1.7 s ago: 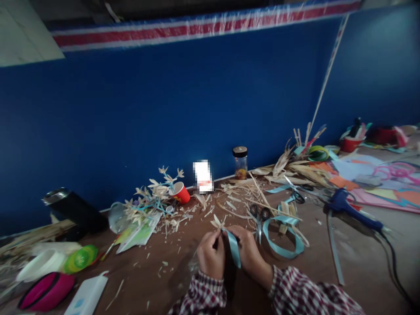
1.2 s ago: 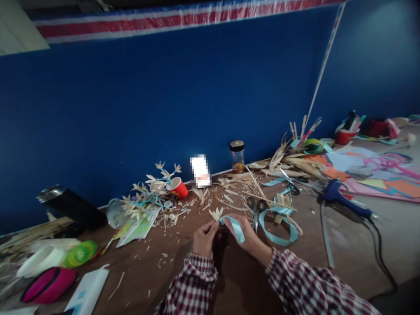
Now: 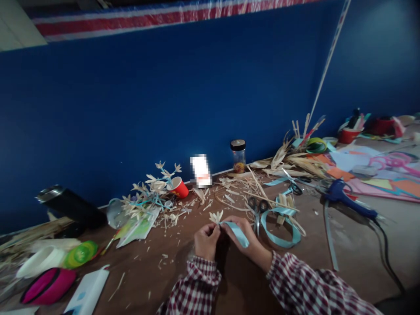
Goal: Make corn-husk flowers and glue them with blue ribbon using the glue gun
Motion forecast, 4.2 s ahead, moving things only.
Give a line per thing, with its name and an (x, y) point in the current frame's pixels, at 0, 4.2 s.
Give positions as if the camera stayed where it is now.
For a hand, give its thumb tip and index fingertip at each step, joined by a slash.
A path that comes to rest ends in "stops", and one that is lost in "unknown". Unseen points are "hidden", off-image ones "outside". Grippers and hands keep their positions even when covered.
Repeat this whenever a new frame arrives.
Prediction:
blue hot glue gun: (343, 197) (358, 199)
right hand: (224, 226)/(221, 227) (349, 212)/(340, 210)

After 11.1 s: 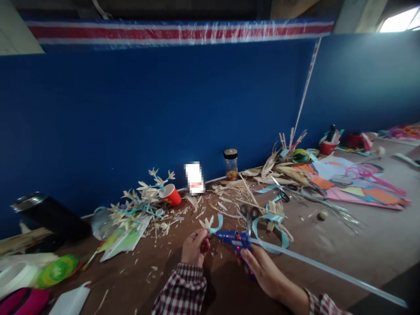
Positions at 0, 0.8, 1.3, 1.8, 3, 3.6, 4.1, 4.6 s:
blue hot glue gun: (236, 241) (237, 240) (235, 238) (239, 237) (225, 234) (223, 234) (221, 237) (221, 237)
right hand: (242, 248)/(240, 261) (242, 248)/(240, 260) (242, 246)/(240, 258) (245, 244)/(241, 258) (230, 239)/(232, 256) (228, 240)/(231, 256) (227, 243)/(225, 247) (228, 244)/(226, 246)

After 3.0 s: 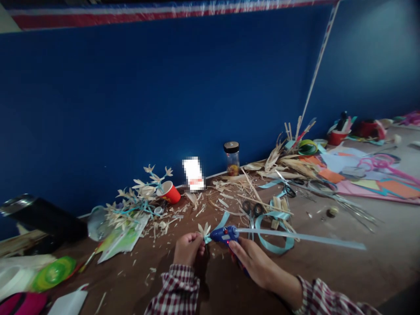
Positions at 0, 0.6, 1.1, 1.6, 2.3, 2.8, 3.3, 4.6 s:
right hand: (232, 241)/(234, 259) (230, 242)/(232, 258) (228, 246)/(226, 249) (229, 247)/(227, 248) (233, 246)/(230, 251) (233, 242)/(230, 247) (232, 241)/(230, 248) (233, 241)/(233, 253)

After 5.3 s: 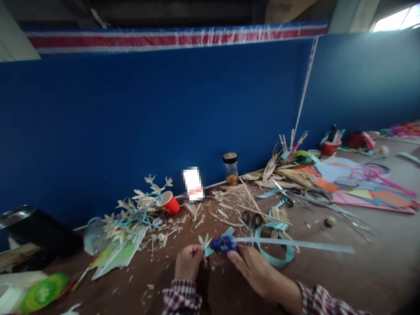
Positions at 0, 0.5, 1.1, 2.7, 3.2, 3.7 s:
corn-husk flower with blue ribbon: (205, 244) (206, 245) (206, 245) hidden (206, 236) (200, 237)
blue hot glue gun: (224, 245) (224, 247) (225, 252) (345, 199) (332, 203) (334, 210)
right hand: (233, 254)/(230, 253) (233, 254)/(230, 254) (235, 259)/(231, 258) (357, 210)/(354, 206) (347, 210)/(349, 206) unknown

